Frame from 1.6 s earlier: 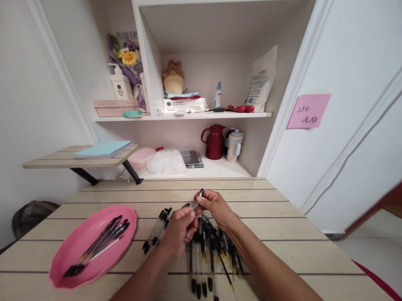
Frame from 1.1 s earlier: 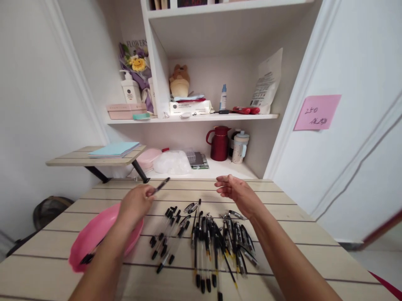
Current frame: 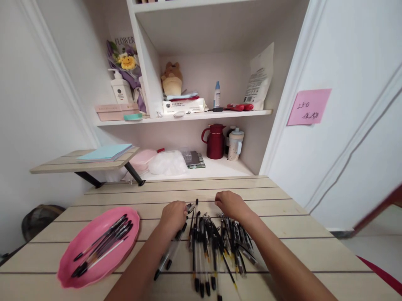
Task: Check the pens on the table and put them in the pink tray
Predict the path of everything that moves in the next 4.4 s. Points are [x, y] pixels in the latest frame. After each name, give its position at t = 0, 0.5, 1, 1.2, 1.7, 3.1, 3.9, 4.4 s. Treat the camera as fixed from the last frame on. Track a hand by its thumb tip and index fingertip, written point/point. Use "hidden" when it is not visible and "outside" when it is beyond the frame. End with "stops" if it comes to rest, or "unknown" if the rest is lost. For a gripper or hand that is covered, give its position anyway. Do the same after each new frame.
clear pen barrel with black grip: [193, 216] [193, 216] [193, 216] [193, 216] [193, 216] [193, 216] [198, 212] [201, 213]
left hand: [184, 213]/[186, 215] [184, 208]/[185, 209] [190, 210]/[188, 214] [188, 212]/[186, 215] [190, 215]/[189, 218] [193, 214]/[194, 218] [195, 216]/[194, 220] [204, 208]/[203, 213]
right hand: [218, 203]/[217, 204] [223, 201]/[222, 202] [224, 201]/[224, 202] [226, 200]/[225, 201] [236, 203]/[236, 200] [208, 211]/[208, 213] [210, 205]/[211, 208] [205, 192]/[205, 200]

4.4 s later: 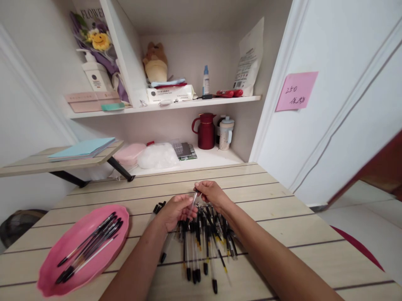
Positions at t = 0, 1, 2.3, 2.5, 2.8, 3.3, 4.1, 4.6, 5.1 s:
clear pen barrel with black grip: [192, 204] [173, 193] [169, 193] [177, 196] [182, 199] [191, 203] [193, 202] [193, 202] [177, 192]
thin black ink refill: hidden [184, 216] [186, 198] [198, 189] [200, 185] [221, 170] [219, 172] [203, 184] hidden
left hand: [194, 200]/[194, 204] [176, 187]/[177, 180] [174, 186]/[177, 182] [184, 190]/[188, 188] [193, 197]/[192, 194] [196, 195]/[202, 194] [199, 198]/[205, 196] [199, 197]/[206, 195] [179, 186]/[181, 180]
right hand: [195, 183]/[195, 192] [189, 216]/[182, 215] [197, 196]/[194, 197] [207, 186]/[202, 186] [212, 181]/[207, 178] [219, 169]/[217, 171] [219, 169]/[218, 171] [209, 176]/[206, 176] [198, 203]/[195, 205]

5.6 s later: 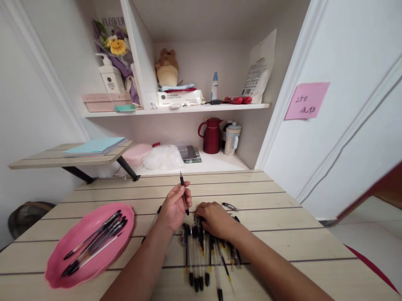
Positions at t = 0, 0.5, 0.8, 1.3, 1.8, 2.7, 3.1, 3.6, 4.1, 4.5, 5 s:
clear pen barrel with black grip: [185, 195] [185, 196] [186, 197] [191, 202] [197, 206] [198, 205] [197, 205] [197, 205] [197, 206] [197, 205] [191, 203]
small silver pen tip: hidden hidden hidden [205, 188] [209, 183] [205, 187] [206, 188] [204, 187] [205, 188] [204, 187] [196, 183]
left hand: [185, 189]/[188, 184] [186, 190]/[189, 185] [186, 190]/[189, 186] [195, 195]/[199, 193] [202, 202]/[207, 200] [203, 201]/[208, 201] [203, 201]/[207, 201] [203, 201]/[207, 202] [202, 201]/[206, 202] [202, 201]/[206, 201] [194, 194]/[199, 194]
right hand: [206, 223]/[199, 220] [215, 202]/[211, 202] [205, 204]/[206, 208] [206, 189]/[206, 191] [209, 187]/[206, 183] [206, 190]/[205, 189] [205, 190]/[206, 190] [205, 192]/[205, 189] [205, 191]/[205, 189] [205, 190]/[205, 190] [214, 192]/[215, 194]

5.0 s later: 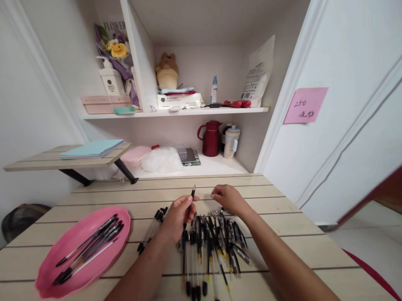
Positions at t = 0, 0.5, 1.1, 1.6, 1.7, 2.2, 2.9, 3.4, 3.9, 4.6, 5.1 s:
clear pen barrel with black grip: [189, 208] [187, 208] [186, 208] [186, 208] [187, 209] [188, 209] [188, 209] [191, 209] [196, 212] [198, 209] [198, 208]
small silver pen tip: [194, 187] [191, 186] [191, 186] [191, 186] [192, 187] [192, 187] [191, 188] [195, 190] [205, 194] hidden hidden
clear and black pen cap: hidden hidden hidden hidden hidden hidden [218, 197] [223, 202] [212, 184] [207, 192] [207, 191]
left hand: [192, 198]/[198, 199] [190, 197]/[195, 197] [189, 196]/[195, 198] [190, 197]/[195, 198] [190, 198]/[196, 198] [191, 199]/[196, 199] [190, 200]/[196, 199] [193, 201]/[199, 202] [200, 205]/[206, 208] [202, 207]/[207, 208] [203, 208]/[206, 206]
right hand: [213, 196]/[213, 198] [210, 214]/[213, 213] [210, 214]/[212, 212] [211, 211]/[212, 213] [211, 211]/[212, 213] [210, 207]/[211, 211] [219, 197]/[218, 199] [224, 204]/[223, 201] [213, 181]/[213, 182] [205, 188]/[205, 189] [203, 189]/[205, 191]

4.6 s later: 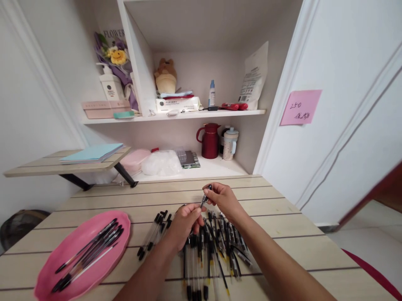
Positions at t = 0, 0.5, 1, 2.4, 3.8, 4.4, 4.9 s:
clear pen barrel with black grip: [197, 212] [197, 211] [187, 200] [95, 239] stops
clear and black pen cap: [207, 194] [206, 193] [193, 186] hidden hidden hidden hidden
clear pen barrel with black grip: hidden hidden hidden [202, 269] [202, 269] [203, 243] [207, 244]
thin black ink refill: hidden hidden hidden hidden [219, 207] [214, 199] [213, 201]
left hand: [202, 209]/[206, 211] [203, 210]/[206, 208] [191, 202]/[189, 198] [167, 217]/[172, 210] [207, 247]/[202, 248] [201, 243]/[200, 246] [205, 246]/[203, 246]
right hand: [205, 191]/[205, 191] [203, 192]/[204, 194] [218, 179]/[213, 181] [209, 204]/[209, 207] [216, 191]/[221, 193] [219, 179]/[220, 186] [214, 188]/[218, 188]

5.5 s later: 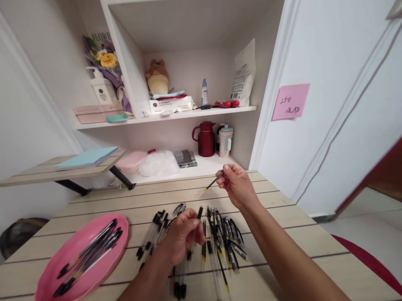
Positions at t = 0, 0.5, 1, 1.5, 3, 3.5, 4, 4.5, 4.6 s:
clear pen barrel with black grip: [195, 232] [193, 229] [194, 231] [195, 226] [188, 223] stops
thin black ink refill: [213, 182] [211, 188] [214, 189] [203, 200] hidden hidden hidden hidden hidden
small silver pen tip: hidden hidden hidden hidden hidden [202, 194] [203, 198] [200, 202] [199, 203]
left hand: [199, 221]/[197, 223] [197, 220]/[194, 219] [200, 223]/[196, 222] [199, 220]/[195, 219] [189, 215]/[192, 208] [195, 217]/[197, 213] [196, 218]/[198, 214] [197, 217]/[198, 210] [197, 217]/[198, 210]
right hand: [225, 166]/[225, 170] [222, 168]/[223, 172] [222, 168]/[225, 171] [206, 184]/[205, 190] [214, 207]/[214, 207] [203, 196]/[202, 193] [202, 204]/[197, 201] [200, 204]/[197, 203] [199, 203]/[200, 205]

